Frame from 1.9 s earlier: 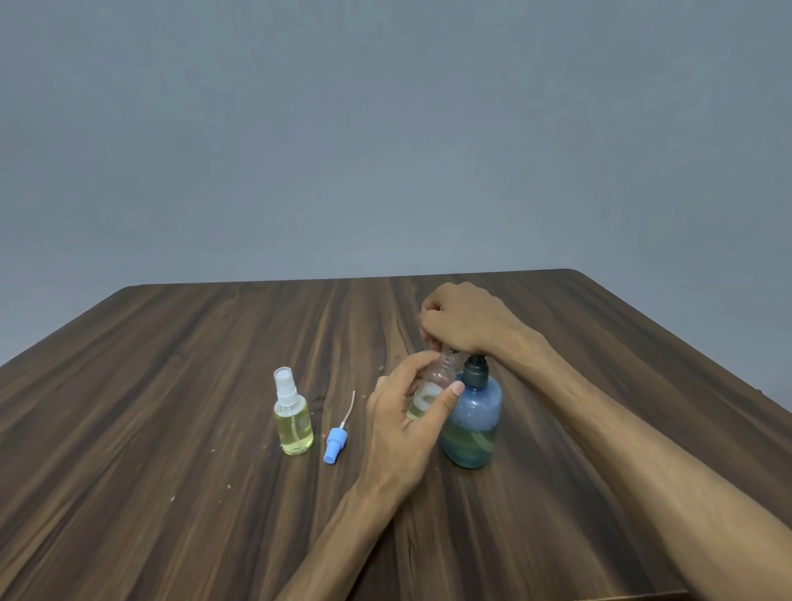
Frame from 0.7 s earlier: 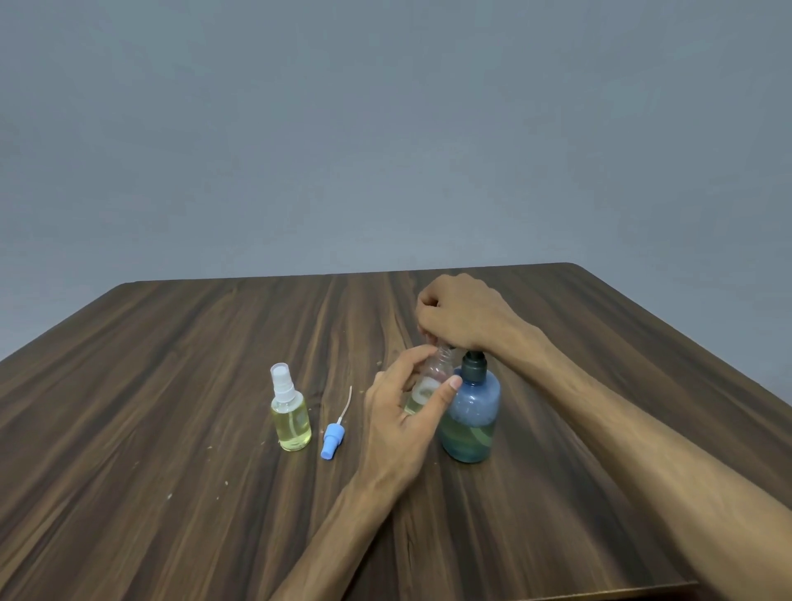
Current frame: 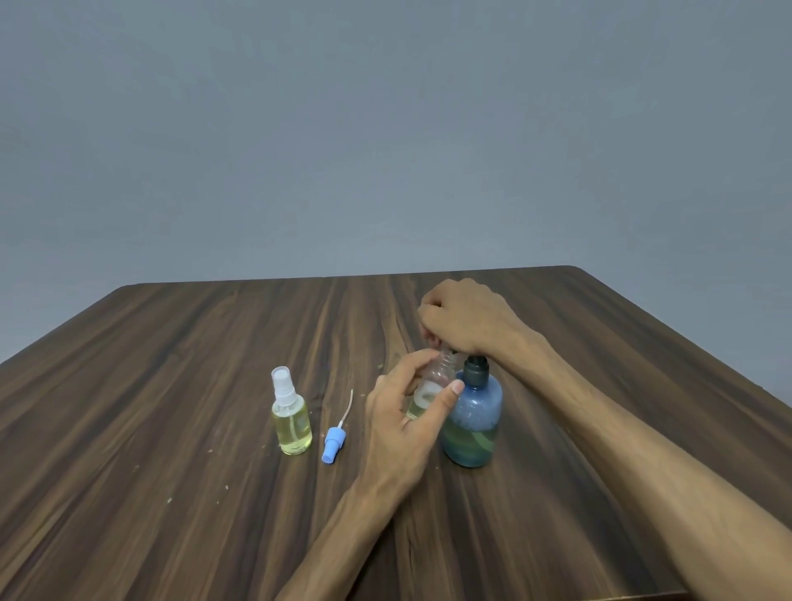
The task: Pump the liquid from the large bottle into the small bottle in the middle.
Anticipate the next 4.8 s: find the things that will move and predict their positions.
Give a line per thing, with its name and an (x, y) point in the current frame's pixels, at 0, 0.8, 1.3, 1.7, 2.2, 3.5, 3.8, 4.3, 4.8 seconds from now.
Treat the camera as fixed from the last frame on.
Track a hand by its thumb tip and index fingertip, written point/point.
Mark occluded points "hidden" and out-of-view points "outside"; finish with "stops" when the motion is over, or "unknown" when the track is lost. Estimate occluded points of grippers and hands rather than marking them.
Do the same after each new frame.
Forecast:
right hand: (426, 314)/(430, 340) (427, 318)/(435, 341) (427, 327)/(431, 349) (428, 314)/(428, 343) (429, 319)/(432, 351) (427, 328)/(437, 350) (429, 331)/(444, 348) (428, 310)/(435, 335) (426, 328)/(440, 345)

